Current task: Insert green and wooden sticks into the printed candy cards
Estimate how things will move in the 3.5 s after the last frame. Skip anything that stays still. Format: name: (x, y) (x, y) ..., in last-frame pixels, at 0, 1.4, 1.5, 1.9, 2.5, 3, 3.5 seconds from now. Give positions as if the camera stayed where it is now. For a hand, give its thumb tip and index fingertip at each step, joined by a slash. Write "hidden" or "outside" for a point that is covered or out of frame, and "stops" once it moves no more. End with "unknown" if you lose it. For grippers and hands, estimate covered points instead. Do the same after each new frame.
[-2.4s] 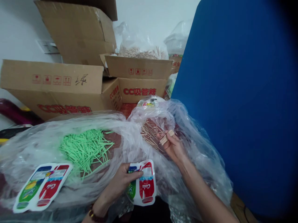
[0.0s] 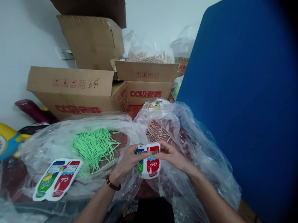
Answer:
printed cola candy card: (148, 160) (145, 163) (144, 169) (141, 159) stops
bunch of wooden sticks: (153, 154) (151, 155) (150, 162) (147, 153) hidden hidden hidden
left hand: (151, 155)/(147, 155) (149, 160)/(147, 160) (148, 165)/(146, 164) (134, 159)/(131, 145) (61, 172)/(61, 168) (50, 177)/(48, 171) (97, 157)/(100, 156)
right hand: (155, 155)/(152, 147) (150, 163)/(148, 157) (149, 168)/(147, 161) (149, 156)/(148, 154) (118, 148)/(117, 148) (112, 143)/(112, 141) (112, 147)/(113, 148)

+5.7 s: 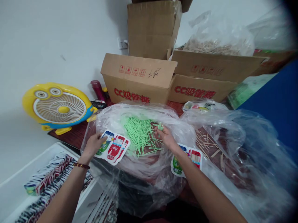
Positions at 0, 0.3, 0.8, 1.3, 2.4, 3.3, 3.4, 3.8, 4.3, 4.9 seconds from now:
printed cola candy card: hidden (110, 147) (108, 147) hidden (145, 186) (162, 189) (167, 192) (176, 192) (176, 191) (175, 168)
bunch of green sticks: (160, 127) (159, 130) (158, 136) (154, 144) (161, 141) (179, 148) (183, 150) (184, 157) (172, 168) (170, 161)
right hand: (155, 131)/(153, 132) (158, 146)/(153, 146) (157, 140)/(154, 140) (152, 146)/(150, 146) (159, 136)/(159, 136) (175, 146)/(173, 150) (184, 145)/(180, 145) (181, 155)/(177, 156) (176, 172)/(167, 150) (180, 163)/(179, 164)

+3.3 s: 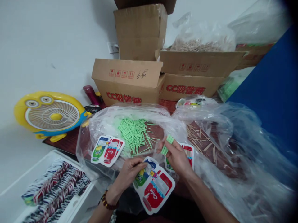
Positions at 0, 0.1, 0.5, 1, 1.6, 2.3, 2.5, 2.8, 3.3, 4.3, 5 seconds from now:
printed cola candy card: (154, 185) (158, 187) (167, 186) (166, 185) (166, 164) (177, 166) (179, 166) (188, 170) (193, 174) (183, 169) (189, 186)
bunch of green sticks: (167, 144) (171, 146) (171, 152) (161, 164) (160, 157) (170, 158) (172, 158) hidden hidden hidden hidden
left hand: (148, 164)/(148, 170) (150, 165)/(150, 172) (157, 163)/(157, 169) (159, 161)/(159, 163) (163, 160)/(162, 158) (175, 165)/(173, 159) (179, 164)/(175, 158) (194, 168)/(187, 155) (199, 166)/(196, 164) (188, 163)/(185, 163) (193, 177)/(189, 174)
right hand: (163, 143)/(161, 146) (170, 141)/(168, 141) (168, 151)/(165, 151) (164, 167)/(157, 147) (169, 158)/(168, 159) (179, 156)/(180, 159) (181, 157)/(181, 159) (188, 159)/(186, 158) (195, 161)/(196, 163) unknown

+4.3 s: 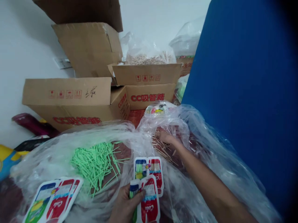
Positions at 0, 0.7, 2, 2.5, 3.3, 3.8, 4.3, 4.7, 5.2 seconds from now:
printed cola candy card: (145, 199) outside (149, 219) (149, 220) (163, 219) outside (156, 209) (152, 201) (149, 194)
bunch of wooden sticks: hidden (170, 152) hidden (177, 148) (185, 163) (171, 179) (162, 198) (159, 188) (155, 184)
left hand: (148, 192)/(149, 188) (153, 210)/(153, 203) (151, 205)/(151, 202) (151, 206)/(151, 201) (164, 206)/(166, 202) (161, 209)/(161, 203) (158, 198)/(158, 189) (155, 192)/(155, 185) (148, 190)/(146, 179)

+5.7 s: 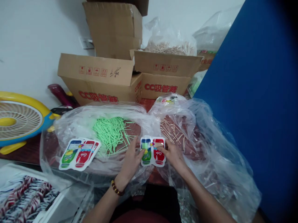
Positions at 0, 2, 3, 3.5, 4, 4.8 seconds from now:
printed cola candy card: (77, 154) (71, 153) (98, 175) (105, 179) (114, 177) (124, 176)
bunch of green sticks: hidden hidden (123, 137) (125, 138) (120, 146) (130, 145)

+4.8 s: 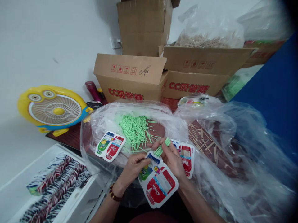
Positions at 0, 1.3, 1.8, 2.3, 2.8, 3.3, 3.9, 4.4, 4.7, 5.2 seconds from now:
printed cola candy card: (157, 179) (158, 157) (163, 156) (173, 163) (180, 169) (184, 165) (184, 156) (177, 158) (177, 158) (180, 157)
bunch of green sticks: (162, 147) (152, 151) (155, 149) (165, 154) hidden hidden hidden hidden hidden hidden
left hand: (151, 160)/(153, 163) (149, 146)/(152, 146) (159, 153)/(159, 151) (176, 158)/(172, 150) (184, 160)/(182, 161) (187, 159)/(186, 161) (187, 152)/(192, 152) (177, 151)/(180, 153) (179, 152)/(182, 153) (184, 152)/(181, 153)
right hand: (163, 143)/(159, 143) (162, 148)/(157, 146) (168, 148)/(167, 148) (176, 152)/(177, 154) (184, 156)/(187, 160) (192, 152)/(192, 156) (192, 150)/(185, 149) (191, 145)/(192, 138) (186, 142)/(188, 139) (199, 136)/(195, 137)

